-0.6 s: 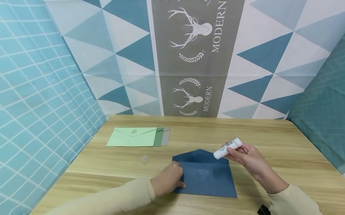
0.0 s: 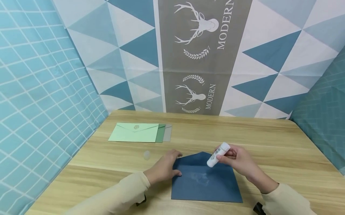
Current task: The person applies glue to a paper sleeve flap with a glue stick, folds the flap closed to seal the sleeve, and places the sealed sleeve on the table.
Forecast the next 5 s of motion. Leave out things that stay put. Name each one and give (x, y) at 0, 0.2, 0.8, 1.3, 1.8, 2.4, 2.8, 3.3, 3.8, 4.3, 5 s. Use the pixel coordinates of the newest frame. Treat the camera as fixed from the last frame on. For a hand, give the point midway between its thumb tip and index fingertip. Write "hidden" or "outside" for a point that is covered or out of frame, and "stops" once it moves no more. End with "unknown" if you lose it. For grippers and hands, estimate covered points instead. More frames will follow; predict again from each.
white glue stick: (218, 155) (214, 158) (207, 163) (204, 164) (204, 164) (203, 164) (200, 164) (200, 165) (203, 164) (205, 163) (215, 165)
right hand: (214, 154) (209, 159) (202, 164) (198, 165) (198, 165) (198, 165) (195, 166) (194, 168) (197, 166) (200, 166) (210, 168)

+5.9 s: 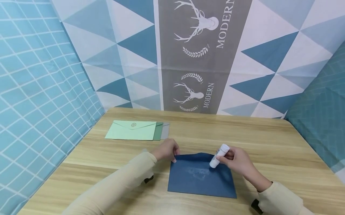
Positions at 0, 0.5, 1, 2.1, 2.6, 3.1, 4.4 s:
dark blue envelope: (202, 176) (201, 176) (201, 177) (202, 175) (203, 174) (202, 175) (196, 169)
white glue stick: (219, 156) (199, 162) (196, 163) (213, 162) (214, 160) (200, 162) (224, 154)
left hand: (174, 161) (174, 160) (173, 161) (174, 161) (174, 161) (173, 161) (171, 154)
right hand: (216, 158) (193, 164) (191, 167) (208, 165) (209, 161) (195, 165) (220, 154)

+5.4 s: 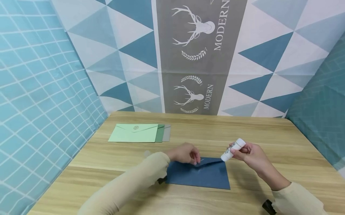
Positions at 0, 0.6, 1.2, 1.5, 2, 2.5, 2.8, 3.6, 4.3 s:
dark blue envelope: (198, 171) (198, 171) (197, 173) (197, 173) (197, 173) (197, 172) (197, 172) (196, 170) (201, 162)
left hand: (194, 165) (200, 169) (191, 168) (182, 167) (189, 167) (173, 164) (169, 166) (168, 166) (169, 156)

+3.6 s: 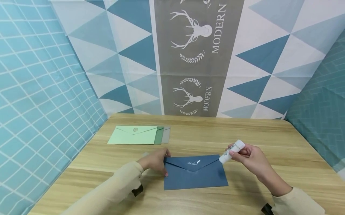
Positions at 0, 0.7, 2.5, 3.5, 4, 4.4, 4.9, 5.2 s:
dark blue envelope: (195, 171) (199, 163) (128, 135) (129, 134) (127, 135) stops
white glue stick: (232, 152) (231, 152) (233, 151) (231, 152) (231, 150) (222, 148) (216, 145) (213, 146)
left hand: (166, 168) (168, 158) (99, 128) (103, 130) (105, 127) (143, 118) (201, 152) (204, 152)
right hand: (226, 151) (225, 151) (228, 150) (226, 150) (225, 149) (217, 147) (212, 144) (210, 146)

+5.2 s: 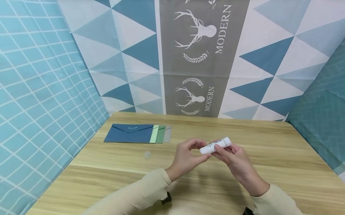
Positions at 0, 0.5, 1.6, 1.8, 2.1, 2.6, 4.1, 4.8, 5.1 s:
white glue stick: (216, 146) (206, 148) (211, 150) (214, 150) (215, 151) (211, 153) (206, 154) (206, 159) (203, 162)
translucent glue stick cap: (148, 155) (148, 155) (148, 155) (148, 155) (147, 154) (152, 153) (191, 148) (193, 154) (192, 157)
left hand: (206, 151) (198, 151) (167, 133) (152, 142) (146, 155) (152, 153) (191, 150) (194, 157) (194, 160)
right hand: (212, 146) (210, 148) (208, 153) (211, 154) (211, 154) (207, 157) (203, 157) (201, 161) (197, 165)

